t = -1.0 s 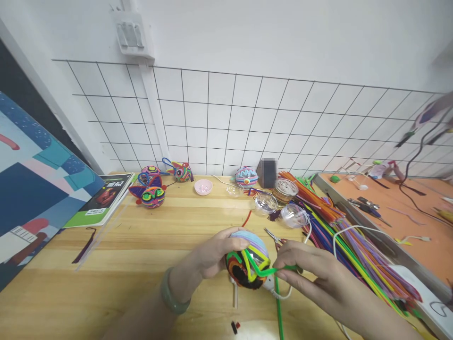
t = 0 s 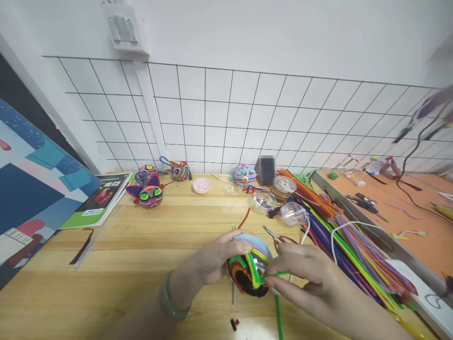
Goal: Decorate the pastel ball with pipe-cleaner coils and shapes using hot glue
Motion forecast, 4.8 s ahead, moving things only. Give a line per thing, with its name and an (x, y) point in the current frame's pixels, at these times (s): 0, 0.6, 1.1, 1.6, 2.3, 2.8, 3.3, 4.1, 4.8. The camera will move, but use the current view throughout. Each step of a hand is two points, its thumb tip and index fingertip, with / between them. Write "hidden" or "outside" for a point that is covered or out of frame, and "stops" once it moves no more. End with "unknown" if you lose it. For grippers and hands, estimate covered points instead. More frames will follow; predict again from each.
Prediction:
pastel ball with pipe-cleaner decorations: (251, 265) (234, 236) (228, 226) (226, 222) (231, 228) (236, 234) (227, 223) (213, 210) (201, 225)
long green pipe cleaner: (276, 275) (322, 243) (350, 233) (365, 255) stops
short green pipe cleaner: (277, 312) (277, 312) (277, 312) (277, 312) (281, 229) (276, 271) (301, 307) (289, 297) (289, 297)
white hot glue gun: (247, 269) (247, 269) (247, 269) (247, 269) (247, 269) (247, 269) (247, 269) (237, 269) (283, 222)
left hand: (255, 248)/(265, 247) (233, 219)/(241, 218) (224, 210)/(232, 208) (220, 207)/(228, 205) (227, 211)/(234, 210) (223, 210)/(239, 215) (225, 214)/(225, 200) (206, 201)/(202, 185) (211, 226)/(206, 207)
right hand: (270, 278)/(266, 282) (317, 248)/(308, 251) (338, 219)/(331, 219) (286, 266)/(289, 279) (284, 221)/(283, 228) (281, 278)/(280, 287) (254, 306)/(252, 315) (261, 281)/(239, 263) (287, 248)/(285, 244)

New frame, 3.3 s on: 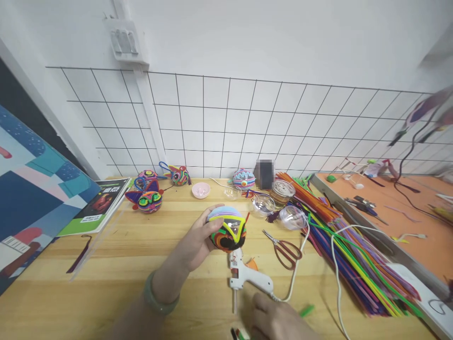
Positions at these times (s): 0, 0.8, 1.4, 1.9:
pastel ball with pipe-cleaner decorations: (226, 229) (212, 215) (201, 231) (200, 221)
short green pipe cleaner: (301, 314) (288, 304) stops
white hot glue gun: (245, 274) (237, 275) (281, 226) (269, 230)
left hand: (223, 219)/(224, 204) (204, 206)/(201, 190) (211, 231)/(206, 212) (232, 226)/(232, 229)
right hand: (255, 314)/(253, 324) (262, 288)/(239, 270) (287, 253)/(285, 249) (271, 257)/(262, 243)

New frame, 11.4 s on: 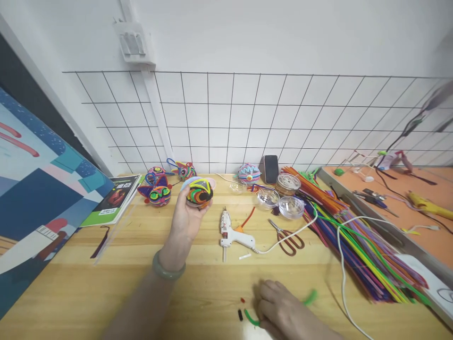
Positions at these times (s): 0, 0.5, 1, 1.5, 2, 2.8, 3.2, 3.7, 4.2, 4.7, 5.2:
pastel ball with pipe-cleaner decorations: (199, 193) (228, 210) (243, 225) (246, 230) (246, 232) (245, 235) (245, 236) (244, 234) (244, 231) (241, 225) (242, 224)
short green pipe cleaner: (273, 319) (264, 250) (263, 231) (268, 228) (268, 230) (269, 233) (269, 234) (260, 235) (259, 231) (253, 227) (250, 226)
left hand: (190, 186)/(195, 182) (223, 201)/(229, 196) (238, 216)/(239, 200) (242, 221)/(246, 206) (245, 223)/(246, 207) (249, 233)/(247, 212) (247, 234)/(248, 215) (244, 230)/(246, 213) (245, 227)/(244, 210) (242, 220)/(239, 204) (238, 216)/(241, 204)
right hand: (258, 314)/(261, 322) (272, 253)/(270, 260) (268, 237)/(262, 244) (269, 237)/(268, 246) (268, 238)/(266, 246) (265, 240)/(264, 250) (265, 242)/(262, 249) (270, 250)/(260, 244) (265, 240)/(262, 241) (265, 242)/(256, 240) (268, 245)/(250, 233)

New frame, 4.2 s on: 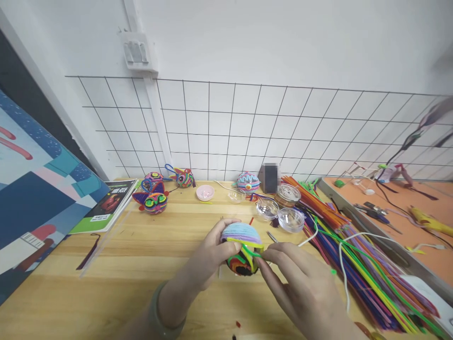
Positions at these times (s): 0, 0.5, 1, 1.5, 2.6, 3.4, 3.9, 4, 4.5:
short green pipe cleaner: (258, 255) (252, 251) (248, 249) (250, 251) (251, 254) (255, 257) (254, 257) (254, 256) (250, 251)
left hand: (243, 244)/(243, 224) (240, 237)/(237, 218) (236, 232)/(240, 218) (234, 231)/(244, 219) (237, 233)/(247, 223) (242, 237)/(249, 229) (241, 237)/(250, 230) (242, 238)/(251, 231) (244, 239)/(251, 231)
right hand: (264, 261)/(261, 262) (265, 262)/(255, 261) (268, 266)/(248, 252) (266, 269)/(251, 256) (269, 275)/(253, 262) (272, 280)/(257, 269) (273, 275)/(257, 261) (273, 274)/(256, 255) (269, 275)/(252, 252)

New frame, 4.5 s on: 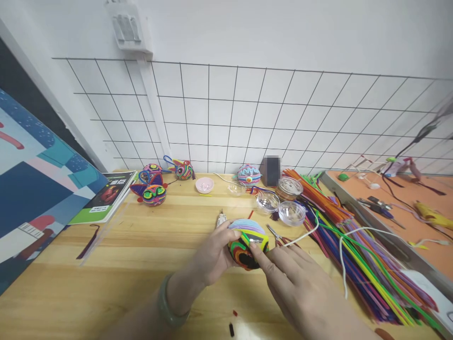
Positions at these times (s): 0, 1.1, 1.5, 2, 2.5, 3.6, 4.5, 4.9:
left hand: (243, 233)/(250, 225) (244, 229)/(250, 223) (244, 229)/(249, 224) (250, 235)/(249, 223) (250, 235)/(246, 219) (253, 240)/(252, 225) stops
right hand: (268, 271)/(251, 247) (269, 276)/(251, 258) (269, 277)/(252, 257) (269, 273)/(253, 253) (267, 269)/(253, 255) (266, 261)/(257, 257) (266, 258)/(254, 255) (263, 254)/(257, 261)

